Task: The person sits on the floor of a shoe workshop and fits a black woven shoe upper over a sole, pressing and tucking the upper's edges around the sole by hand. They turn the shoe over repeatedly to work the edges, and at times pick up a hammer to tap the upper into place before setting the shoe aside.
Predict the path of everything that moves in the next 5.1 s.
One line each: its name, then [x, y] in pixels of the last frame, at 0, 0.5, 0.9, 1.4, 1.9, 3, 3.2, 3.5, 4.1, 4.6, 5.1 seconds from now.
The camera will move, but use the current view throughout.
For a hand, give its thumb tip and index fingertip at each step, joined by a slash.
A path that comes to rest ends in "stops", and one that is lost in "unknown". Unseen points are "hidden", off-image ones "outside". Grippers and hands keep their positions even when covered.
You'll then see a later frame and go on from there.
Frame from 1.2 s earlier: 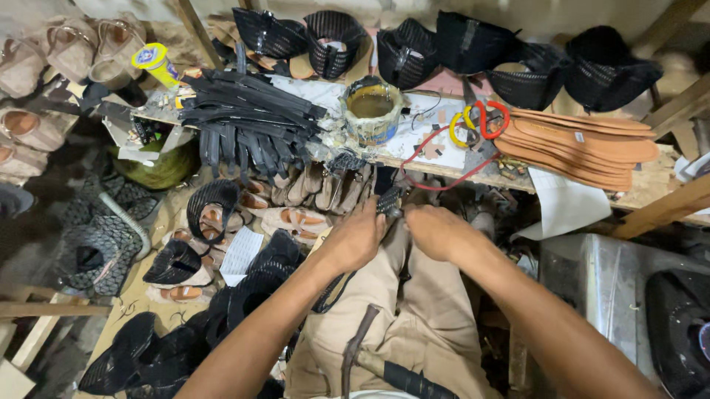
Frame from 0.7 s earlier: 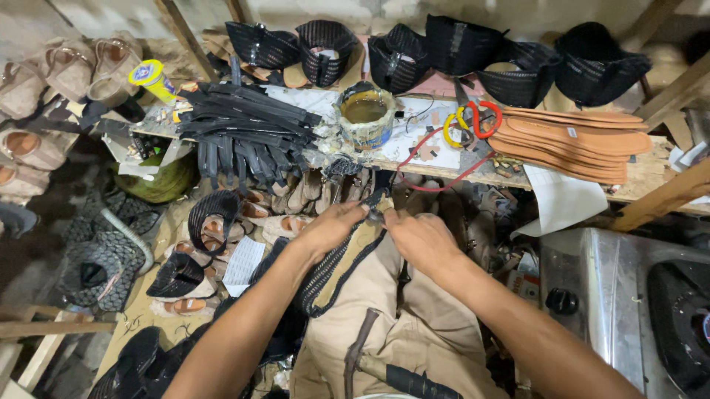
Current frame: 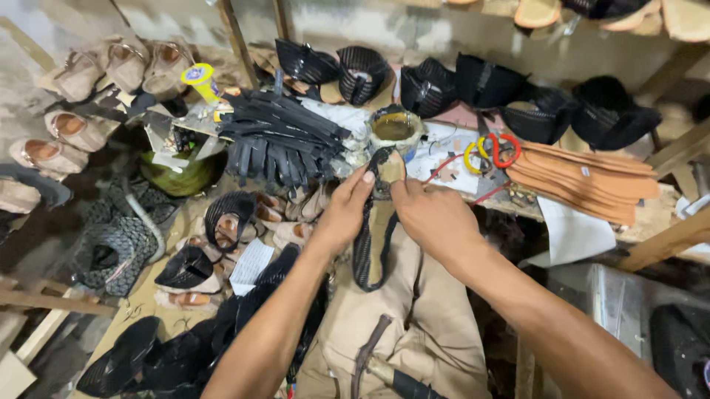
black woven shoe with tan sole: [377, 224] [368, 229] [346, 239] [386, 234] [426, 282] [409, 228] [452, 251] [441, 245] [374, 229] [374, 199] [392, 202]
metal lasting pincers: [401, 216] [402, 201] [380, 215] [465, 281] [471, 328] [431, 264] [475, 275] [459, 264] [398, 231] [444, 153] [451, 160]
hammer with black-wrapped handle: [390, 377] [390, 377] [390, 377] [390, 377] [390, 377] [390, 377] [390, 377] [390, 377] [390, 377] [390, 377] [394, 320]
left hand: [368, 183]/[372, 172] [377, 214]/[352, 179] [350, 207]/[343, 187] [400, 214]/[400, 187] [428, 300]/[450, 277] [405, 234]/[412, 207] [436, 259]/[449, 229] [430, 254]/[442, 219] [375, 213]/[373, 197] [371, 140]/[365, 150] [396, 159]/[390, 157]
right hand: [411, 211]/[409, 198] [391, 207]/[392, 196] [367, 222]/[370, 216] [457, 293]/[447, 277] [469, 331]/[441, 323] [423, 278]/[416, 266] [455, 284]/[460, 281] [447, 274]/[462, 277] [405, 240]/[412, 229] [445, 184]/[455, 170] [404, 341]/[393, 327]

